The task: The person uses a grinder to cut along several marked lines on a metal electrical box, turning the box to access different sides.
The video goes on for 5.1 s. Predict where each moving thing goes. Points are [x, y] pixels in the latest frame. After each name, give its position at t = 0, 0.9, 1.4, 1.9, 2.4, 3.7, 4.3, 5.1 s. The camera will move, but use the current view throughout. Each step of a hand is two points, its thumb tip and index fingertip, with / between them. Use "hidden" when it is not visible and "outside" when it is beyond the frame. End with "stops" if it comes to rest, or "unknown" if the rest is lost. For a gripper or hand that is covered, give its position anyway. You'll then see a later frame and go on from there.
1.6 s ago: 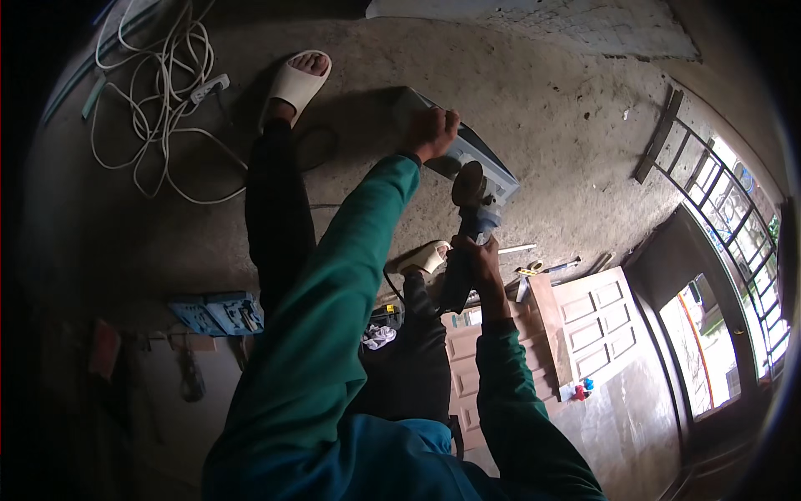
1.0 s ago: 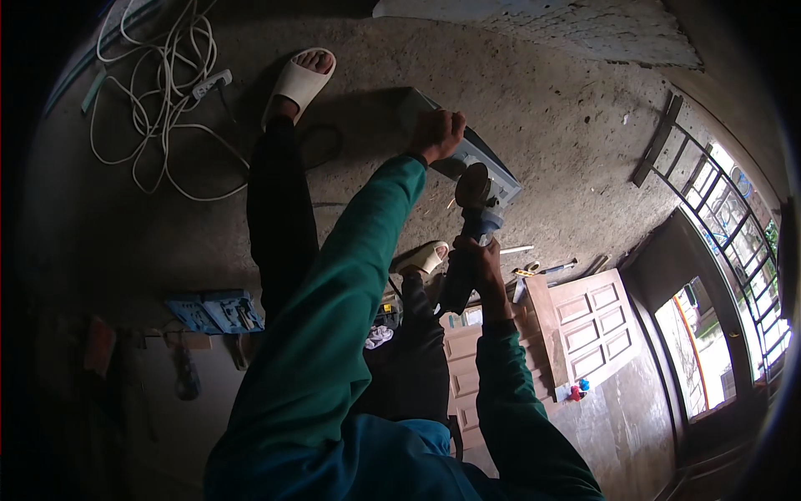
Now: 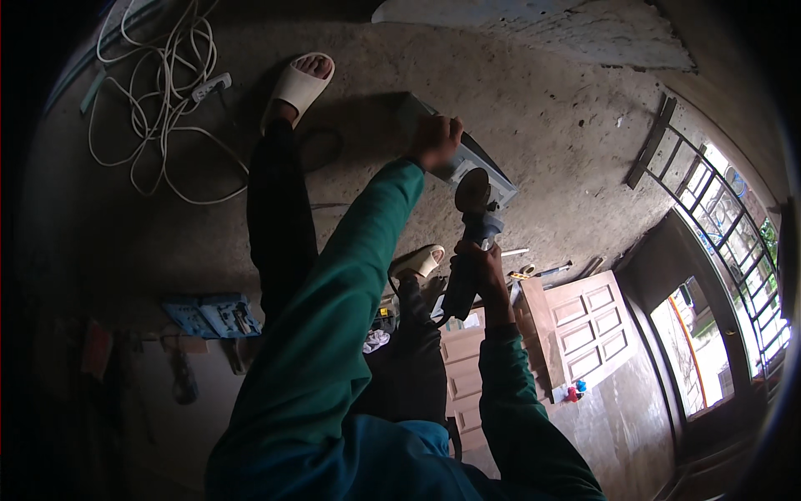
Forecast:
blue angle grinder: [476, 233] [478, 229] [481, 242] [478, 277] [467, 283] [455, 268] stops
gray metal electrical box: [461, 155] [464, 154] [470, 161] [465, 178] [458, 188] stops
left hand: [462, 119]/[450, 130] [462, 122]/[455, 128] [468, 124]/[453, 136] [418, 174]/[413, 183] [433, 206]/[416, 212] [426, 213]/[417, 206] stops
right hand: [464, 242]/[464, 246] [465, 240]/[464, 239] [471, 251]/[467, 255] [469, 283]/[462, 285] [459, 286]/[457, 283] [443, 269]/[449, 266] stops

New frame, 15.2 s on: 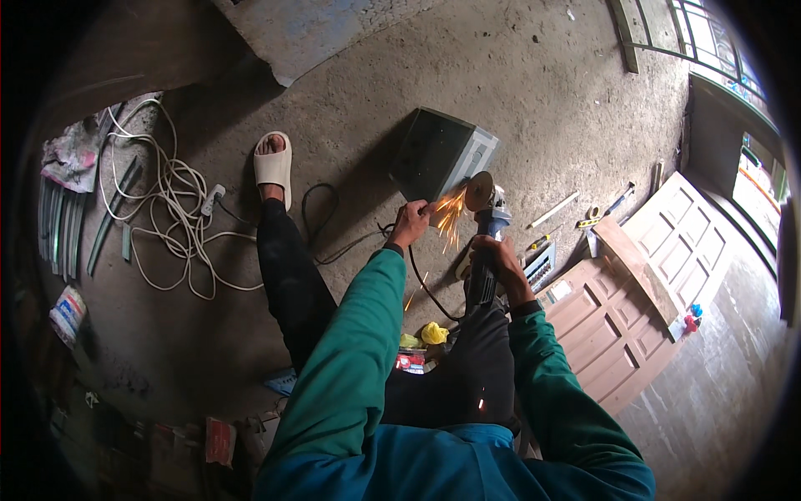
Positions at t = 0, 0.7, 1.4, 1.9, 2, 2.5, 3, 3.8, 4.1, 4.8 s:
blue angle grinder: [491, 230] [489, 226] [488, 237] [498, 250] [499, 252] [488, 266] [480, 260] [477, 244] stops
left hand: [438, 203]/[424, 212] [432, 205]/[425, 212] [439, 203]/[426, 214] [428, 205]/[417, 208] [422, 207]/[413, 205] [412, 205]/[404, 206] [412, 206]/[405, 206] [420, 213]/[410, 208] stops
right hand: [481, 239]/[479, 241] [482, 236]/[480, 238] [480, 245]/[479, 246] [491, 256]/[488, 258] [491, 259]/[488, 260] [479, 271]/[479, 269] [471, 266]/[470, 261] [466, 252]/[471, 247] stops

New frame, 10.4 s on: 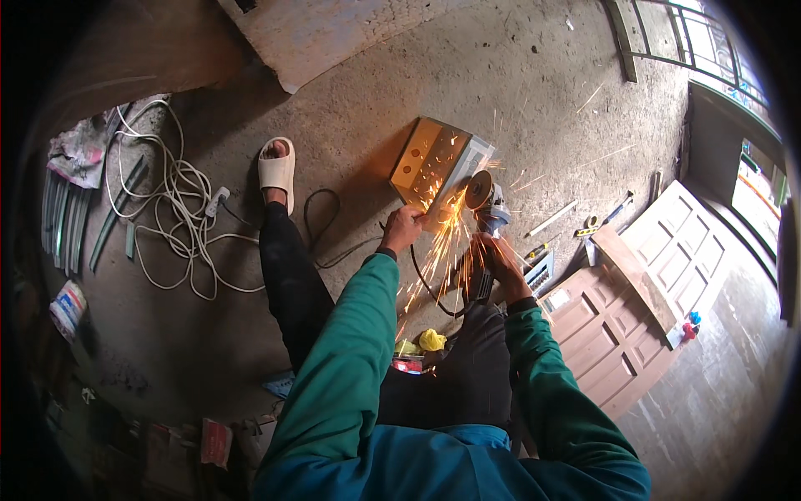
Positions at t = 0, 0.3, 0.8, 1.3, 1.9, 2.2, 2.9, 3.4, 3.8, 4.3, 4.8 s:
blue angle grinder: [489, 228] [490, 227] [490, 227] [488, 230] [489, 230] [490, 229] [501, 249] [491, 245] [486, 237] [486, 230] [486, 229]
left hand: [428, 218]/[421, 215] [427, 217]/[419, 215] [427, 216]/[421, 215] [427, 218]/[424, 214] [427, 220]/[419, 214] [426, 218]/[417, 217] [344, 210]/[335, 220] [441, 134]/[435, 133] [471, 140]/[470, 133] [461, 149]/[451, 148] [463, 150]/[453, 147]
right hand: [480, 236]/[478, 238] [473, 242]/[474, 239] [485, 235]/[482, 238] [479, 238]/[479, 241] [483, 239]/[479, 241] [482, 236]/[478, 239] [490, 256]/[489, 256] [477, 253]/[483, 246] [474, 243]/[477, 242] stops

